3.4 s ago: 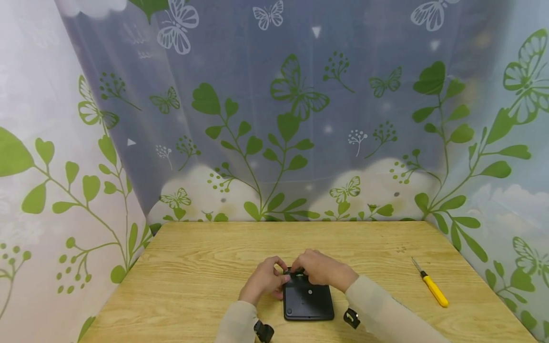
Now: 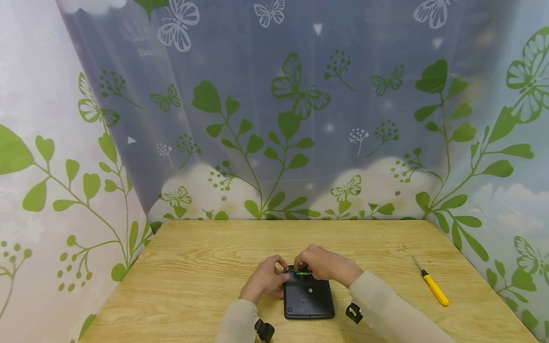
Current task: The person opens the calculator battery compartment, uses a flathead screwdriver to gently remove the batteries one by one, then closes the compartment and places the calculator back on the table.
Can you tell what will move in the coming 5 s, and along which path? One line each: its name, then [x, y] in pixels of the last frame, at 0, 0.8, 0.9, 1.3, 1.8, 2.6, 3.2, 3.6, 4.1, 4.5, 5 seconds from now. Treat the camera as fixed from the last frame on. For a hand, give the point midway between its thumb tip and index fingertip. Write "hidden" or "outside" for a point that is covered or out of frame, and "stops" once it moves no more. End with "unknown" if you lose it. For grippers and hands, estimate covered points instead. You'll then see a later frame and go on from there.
small black battery cover: [304, 267] [303, 267] [303, 267] [304, 267] [304, 267] [304, 267] [305, 266] [307, 265] [309, 264] [312, 263] [315, 262]
right hand: [303, 265] [304, 267] [304, 267] [304, 267] [303, 266] [303, 266] [305, 264] [306, 264] [308, 261] [310, 260] [314, 260]

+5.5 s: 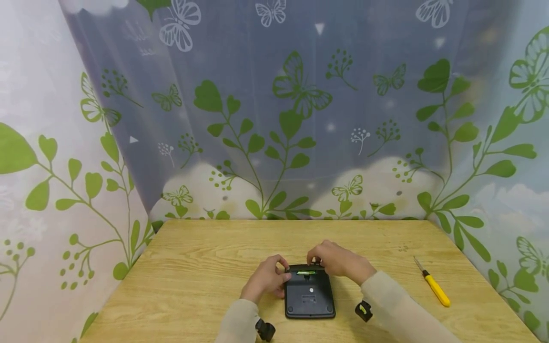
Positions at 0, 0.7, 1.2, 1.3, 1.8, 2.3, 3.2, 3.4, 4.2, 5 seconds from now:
small black battery cover: [317, 262] [319, 262] [320, 261] [320, 261] [324, 259] stops

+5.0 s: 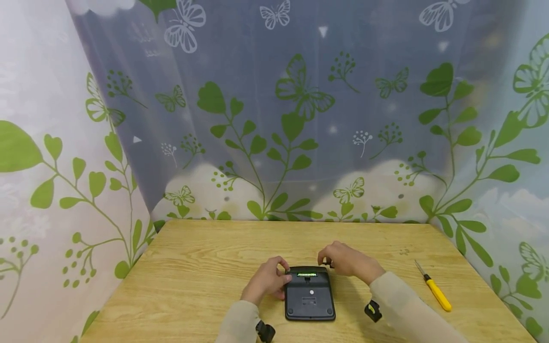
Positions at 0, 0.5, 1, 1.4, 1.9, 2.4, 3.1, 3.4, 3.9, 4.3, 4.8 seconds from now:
small black battery cover: [329, 262] [329, 261] [334, 260] [336, 260] [337, 259] [338, 260] [342, 257] [344, 257] [348, 257] [352, 257] [356, 257]
right hand: [324, 260] [325, 259] [329, 258] [332, 259] [333, 259] [334, 258] [338, 255] [339, 256] [344, 255] [347, 254] [350, 255]

